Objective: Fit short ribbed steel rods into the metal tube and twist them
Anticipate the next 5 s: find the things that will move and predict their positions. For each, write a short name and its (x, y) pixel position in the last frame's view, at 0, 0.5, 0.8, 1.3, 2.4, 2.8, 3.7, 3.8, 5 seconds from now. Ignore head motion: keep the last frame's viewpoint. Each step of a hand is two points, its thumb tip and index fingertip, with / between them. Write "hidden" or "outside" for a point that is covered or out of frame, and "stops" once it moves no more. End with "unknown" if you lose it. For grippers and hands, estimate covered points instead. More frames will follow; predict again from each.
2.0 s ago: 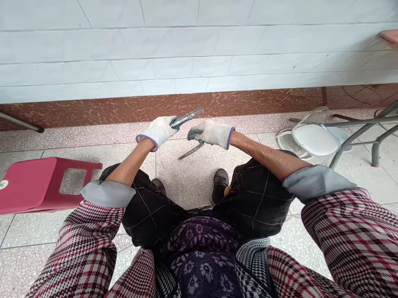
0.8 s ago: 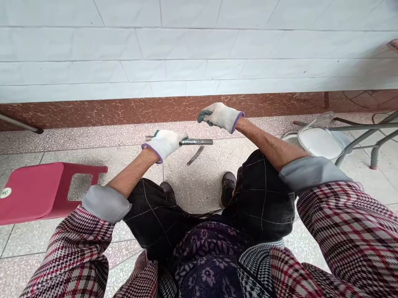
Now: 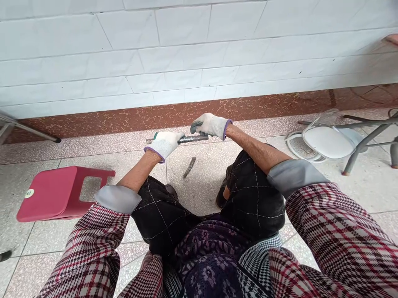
long ribbed silver rod: (178, 139) (189, 139) (190, 131) (195, 128) (201, 130) (204, 131) (195, 119) (199, 117) (212, 113)
short curved ribbed rod: (190, 167) (201, 161) (200, 155) (202, 163) (215, 154) (217, 153) (177, 154) (185, 156) (203, 174)
left hand: (176, 140)/(179, 140) (189, 142)/(190, 141) (193, 136)/(193, 133) (197, 134)/(195, 133) unknown
right hand: (196, 130)/(192, 133) (204, 132)/(200, 134) (205, 135)/(202, 138) (208, 134)/(202, 138) (214, 133)/(211, 136) (217, 129)/(214, 132) (213, 124)/(218, 125) (214, 122)/(219, 124) (227, 119)/(230, 119)

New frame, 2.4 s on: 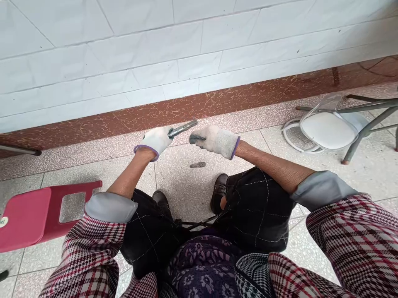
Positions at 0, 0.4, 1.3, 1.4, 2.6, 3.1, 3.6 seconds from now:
long ribbed silver rod: (180, 138) (183, 139) (171, 127) (175, 125) (192, 116) (196, 128) (187, 123)
short curved ribbed rod: (198, 165) (199, 163) (155, 168) (164, 171) (184, 191) hidden hidden
right hand: (195, 141)/(192, 143) (198, 136)/(194, 139) (191, 132)/(197, 133) (193, 129)/(199, 130) (209, 123)/(213, 121) (214, 133)/(211, 126) (218, 131)/(217, 130)

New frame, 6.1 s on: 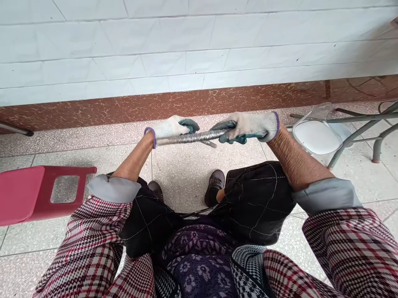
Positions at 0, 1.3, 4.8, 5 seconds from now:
long ribbed silver rod: (193, 137) (190, 114) (154, 105) (150, 127)
short curved ribbed rod: (207, 142) (178, 155) hidden (213, 152)
left hand: (187, 134)/(192, 132) (188, 131)/(187, 129) (160, 121)/(161, 122) (156, 134)/(155, 130)
right hand: (219, 143)/(209, 139) (199, 134)/(190, 120) (174, 136)/(171, 138) (191, 123)/(185, 128)

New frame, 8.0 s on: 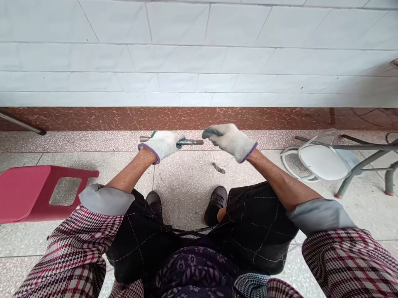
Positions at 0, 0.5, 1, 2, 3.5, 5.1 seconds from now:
long ribbed silver rod: (172, 141) (169, 139) (171, 132) (181, 138) (183, 152) (193, 137)
short curved ribbed rod: (218, 168) (205, 174) (201, 164) (193, 176) (206, 170) (226, 172)
left hand: (180, 146)/(181, 144) (178, 146)/(179, 140) (179, 137)/(181, 130) (185, 143)/(190, 139) (184, 156)/(188, 155) (191, 146)/(197, 140)
right hand: (207, 138)/(202, 140) (201, 153)/(195, 156) (198, 154)/(194, 158) (210, 139)/(204, 141) (207, 143)/(202, 145) (209, 138)/(203, 141)

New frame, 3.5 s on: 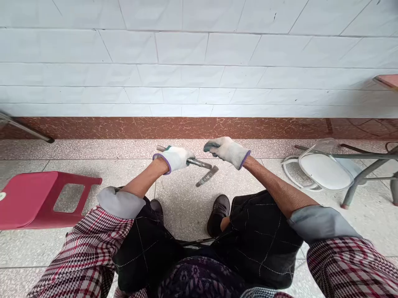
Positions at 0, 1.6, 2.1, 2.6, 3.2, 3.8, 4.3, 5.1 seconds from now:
long ribbed silver rod: (185, 158) (195, 144) (182, 140) (196, 141) (193, 142) (193, 135) (192, 124) (189, 125)
short curved ribbed rod: (207, 176) (227, 178) (184, 173) (234, 172) (194, 179) (203, 171) (200, 169) (182, 176)
left hand: (186, 162)/(190, 161) (193, 153)/(199, 147) (186, 145)/(186, 142) (191, 148)/(195, 141) (194, 147)/(200, 140) (196, 139)/(203, 134) (212, 146)/(216, 138) (207, 137)/(202, 147)
right hand: (208, 150)/(203, 152) (210, 145)/(205, 148) (209, 143)/(205, 144) (212, 143)/(207, 145) (208, 144)/(203, 145) (210, 148)/(216, 149) (218, 138)/(221, 143) (215, 140)/(215, 136)

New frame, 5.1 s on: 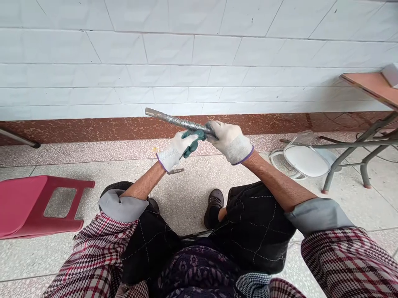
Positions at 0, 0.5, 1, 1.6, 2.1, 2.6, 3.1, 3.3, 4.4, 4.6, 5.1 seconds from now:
long ribbed silver rod: (180, 123) (178, 123) (180, 126) (188, 120) (186, 121) (178, 126) (181, 128) (180, 128) (194, 117) (199, 110) (199, 118)
short curved ribbed rod: (175, 171) (193, 178) (185, 179) (188, 182) (187, 183) (186, 181) (186, 178) (186, 176) (187, 173) (185, 181) (180, 177)
left hand: (198, 133)/(194, 142) (199, 137)/(192, 141) (200, 143)/(195, 142) (200, 142)/(199, 143) (198, 138)/(192, 143) unknown
right hand: (205, 136)/(206, 133) (192, 146)/(195, 145) (199, 145)/(197, 142) (201, 138)/(198, 127) (204, 135)/(196, 129) (199, 143)/(193, 131) (196, 149)/(191, 140) (198, 145)/(192, 138) (207, 136)/(201, 135) (211, 129)/(203, 129) (207, 136)/(204, 131)

